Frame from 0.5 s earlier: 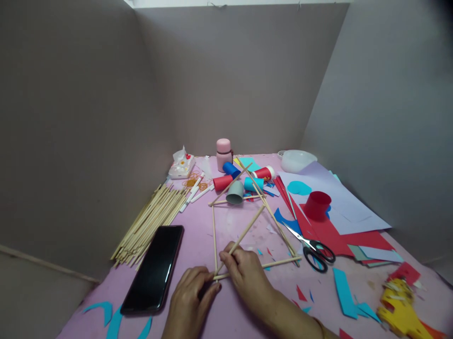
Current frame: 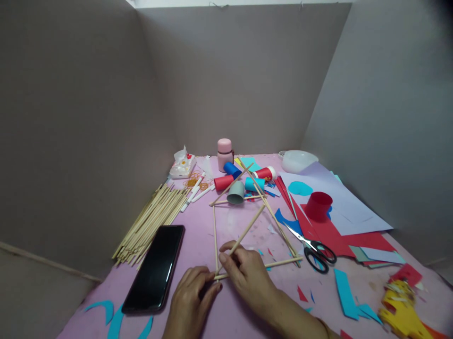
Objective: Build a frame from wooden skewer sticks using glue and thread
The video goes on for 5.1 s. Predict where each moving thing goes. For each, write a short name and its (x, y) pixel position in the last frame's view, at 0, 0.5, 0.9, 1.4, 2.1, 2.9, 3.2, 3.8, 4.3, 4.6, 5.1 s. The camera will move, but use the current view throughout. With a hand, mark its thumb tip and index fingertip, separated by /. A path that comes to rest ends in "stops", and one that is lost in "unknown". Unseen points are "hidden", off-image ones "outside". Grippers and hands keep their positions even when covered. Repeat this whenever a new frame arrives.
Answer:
wooden skewer stick: (240, 241) (242, 240) (242, 240) (242, 240) (244, 239) (243, 237) (241, 235) (242, 227) stops
left hand: (219, 283)/(217, 282) (219, 283)/(218, 281) (219, 283)/(218, 280) (219, 284)/(216, 275) (220, 287)/(215, 271) (221, 287)/(215, 271) (215, 271)/(212, 254) (254, 221)/(255, 215) stops
right hand: (221, 254)/(219, 254) (219, 257)/(219, 249) (221, 254)/(219, 250) (226, 252)/(218, 253) (222, 254)/(221, 253) (225, 250)/(223, 247) (227, 246)/(220, 248) (222, 248)/(214, 245) (266, 202)/(265, 199) (259, 199)/(261, 197) (262, 202)/(260, 204)

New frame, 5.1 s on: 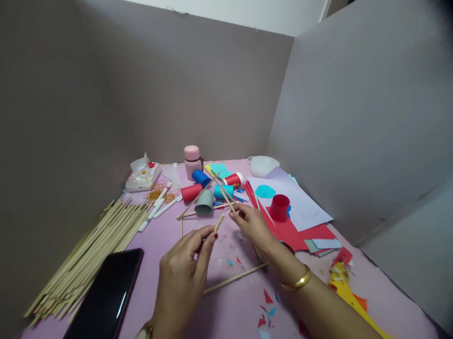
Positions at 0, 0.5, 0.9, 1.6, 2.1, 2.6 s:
wooden skewer stick: (206, 246) (206, 248) (209, 251) (211, 253) (212, 254) (216, 255)
wooden skewer stick: (236, 213) (244, 236) (243, 242) stops
left hand: (214, 239)/(217, 232) (214, 238)/(218, 233) (218, 242)/(224, 237) (222, 243)/(226, 239) (223, 243)/(228, 234) (228, 245)/(233, 242)
right hand: (230, 214)/(229, 215) (235, 233)/(235, 242) (237, 242)/(236, 253) (232, 248)/(230, 258) (234, 247)/(229, 255) (238, 246)/(231, 251)

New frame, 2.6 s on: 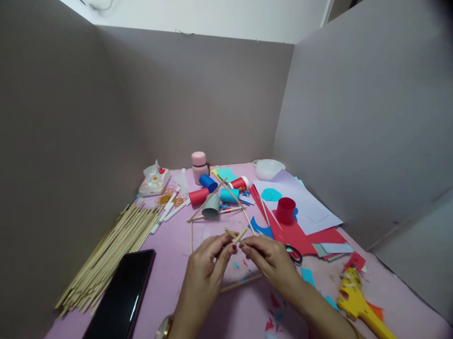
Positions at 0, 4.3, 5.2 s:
wooden skewer frame: (229, 239) hidden (238, 253)
wooden skewer stick: (248, 247) hidden (270, 270)

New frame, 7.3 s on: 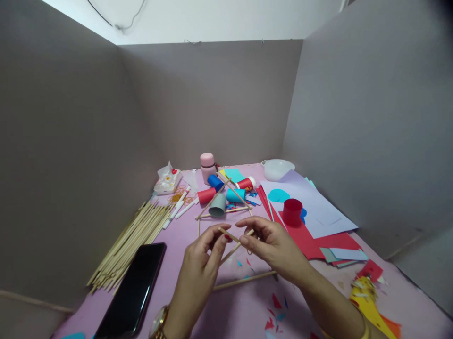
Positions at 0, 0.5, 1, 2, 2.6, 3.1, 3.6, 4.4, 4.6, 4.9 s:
wooden skewer frame: (232, 240) (231, 240) (230, 240) (224, 239) stops
wooden skewer stick: (228, 256) (226, 253) (221, 251) (216, 255) stops
wooden skewer stick: (248, 247) (247, 246) (250, 249) (247, 250) (248, 250) (247, 249) (248, 249) (242, 246) (239, 243) (245, 249)
yellow rubber band: (249, 247) (245, 239) (241, 230) (237, 221) (229, 225) (228, 231) (236, 238) (231, 246) (228, 246) (233, 246)
left hand: (226, 236)/(230, 229) (233, 240)/(233, 227) (234, 236)/(239, 233) (234, 238)/(236, 242) (233, 236)/(226, 224) (234, 236)/(233, 234) stops
right hand: (238, 238)/(233, 229) (230, 229)/(226, 222) (240, 226)/(235, 216) (235, 210)/(236, 205) (224, 218)/(211, 219) (235, 223)/(225, 227) (247, 245)/(242, 235) (229, 272)/(223, 272) (223, 281)/(216, 270) (235, 264)/(233, 224)

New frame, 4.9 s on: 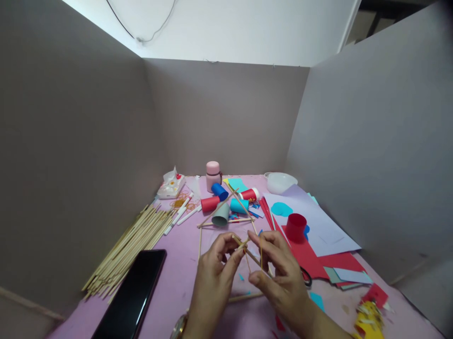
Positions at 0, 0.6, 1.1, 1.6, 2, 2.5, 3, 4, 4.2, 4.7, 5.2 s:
wooden skewer stick: (256, 261) (260, 265) (263, 268) (257, 261) (257, 266) (258, 266) (258, 264) (256, 262) (256, 261) hidden hidden
yellow rubber band: (247, 256) (245, 239) (237, 240) (241, 243) (241, 244) (240, 247) (244, 245) (245, 247) (245, 246) (241, 241) (240, 242)
left hand: (243, 248)/(243, 246) (242, 247)/(242, 242) (240, 247)/(243, 235) (242, 245)/(242, 241) (239, 244)/(235, 233) (243, 246)/(240, 237) (242, 245)/(239, 239) (243, 247)/(241, 240) (243, 247)/(242, 240) (239, 246)/(239, 238) (237, 249)/(239, 236)
right hand: (250, 276)/(247, 234) (234, 247)/(234, 233) (235, 245)/(243, 247) (246, 247)/(248, 249) (255, 241)/(254, 249) (247, 246)/(239, 245) (259, 244)/(258, 252) (261, 271)/(248, 242) (255, 262)/(249, 236) (238, 249)/(238, 229) (231, 250)/(230, 234)

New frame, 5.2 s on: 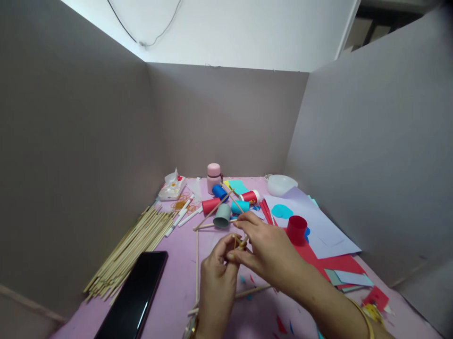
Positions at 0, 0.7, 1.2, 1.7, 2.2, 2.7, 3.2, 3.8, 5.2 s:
wooden skewer stick: hidden (264, 265) (263, 264) (256, 258) (254, 254) (256, 255) stops
left hand: (239, 250)/(241, 238) (241, 245)/(241, 237) (242, 245)/(237, 236) (242, 246)/(236, 238) (242, 245)/(235, 233) (240, 243)/(238, 235) (230, 238)/(231, 232) (192, 260)/(198, 258) (151, 225)/(148, 225)
right hand: (233, 251)/(232, 235) (242, 245)/(238, 253) unknown

